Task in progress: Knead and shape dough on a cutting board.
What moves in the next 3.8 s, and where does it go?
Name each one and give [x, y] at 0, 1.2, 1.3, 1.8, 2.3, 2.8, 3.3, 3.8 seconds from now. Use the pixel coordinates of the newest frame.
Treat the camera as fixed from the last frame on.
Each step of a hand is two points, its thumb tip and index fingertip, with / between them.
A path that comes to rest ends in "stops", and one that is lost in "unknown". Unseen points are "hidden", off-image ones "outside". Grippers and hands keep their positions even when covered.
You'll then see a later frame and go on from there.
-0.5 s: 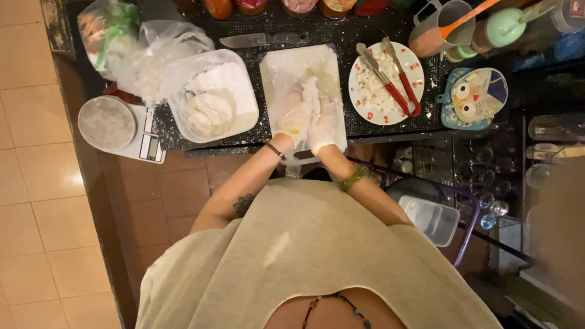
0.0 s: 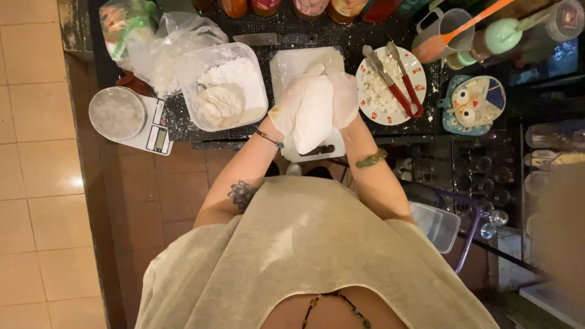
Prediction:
white dough piece: [314, 111] [319, 84] [319, 83] [316, 106] [314, 95] [323, 87] [314, 99] [320, 85]
left hand: [317, 67]/[329, 74] [322, 74]/[317, 69] [316, 70]/[312, 65] [313, 62]/[322, 69] [303, 64]/[309, 75] [317, 65]/[320, 70] [309, 57]/[312, 60] [321, 85]/[319, 75]
right hand: [330, 67]/[318, 75] [327, 67]/[326, 70] [323, 70]/[323, 70] [335, 67]/[319, 71] [344, 69]/[328, 64] [327, 58]/[323, 70] [339, 59]/[319, 60] [344, 61]/[346, 56]

